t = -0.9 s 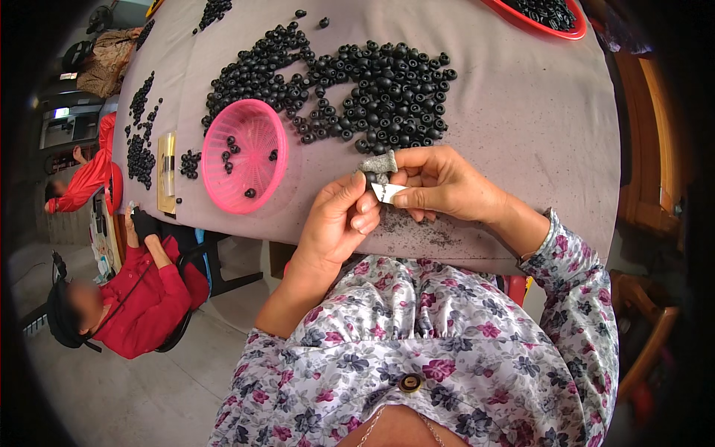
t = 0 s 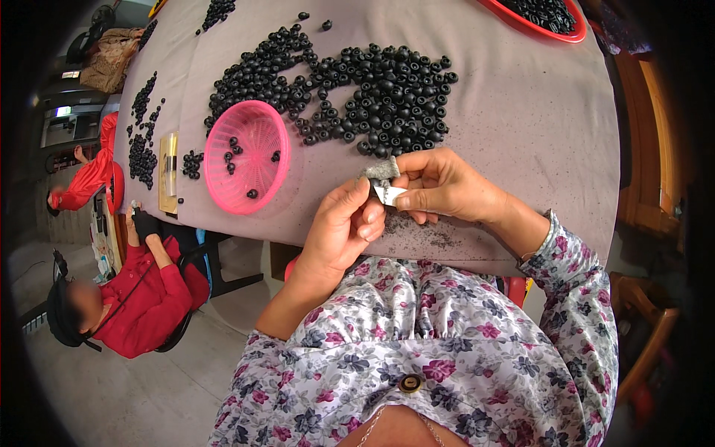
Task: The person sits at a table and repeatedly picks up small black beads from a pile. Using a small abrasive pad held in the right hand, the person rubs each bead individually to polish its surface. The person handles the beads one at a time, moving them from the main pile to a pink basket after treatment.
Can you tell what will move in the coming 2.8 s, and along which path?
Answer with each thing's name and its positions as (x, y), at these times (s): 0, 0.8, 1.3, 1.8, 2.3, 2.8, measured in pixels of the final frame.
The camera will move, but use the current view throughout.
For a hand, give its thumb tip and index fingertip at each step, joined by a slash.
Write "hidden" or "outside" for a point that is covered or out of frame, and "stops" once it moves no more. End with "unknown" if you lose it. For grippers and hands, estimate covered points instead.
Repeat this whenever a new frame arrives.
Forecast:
small white abrasive tool: (389, 196) (389, 198) (391, 199) (395, 194) (393, 195) (408, 164)
small black bead: (375, 184) (374, 186) (375, 188) (376, 190) (375, 191) (226, 133)
left hand: (357, 177)/(384, 186) (355, 177)/(376, 191) (357, 179)/(389, 189) (359, 179)/(387, 187) (356, 179)/(389, 191) (349, 169)/(350, 171)
right hand: (396, 205)/(382, 192) (399, 207)/(381, 190) (399, 206)/(384, 195) (398, 202)/(383, 190) (398, 201)/(383, 190) (404, 164)/(397, 162)

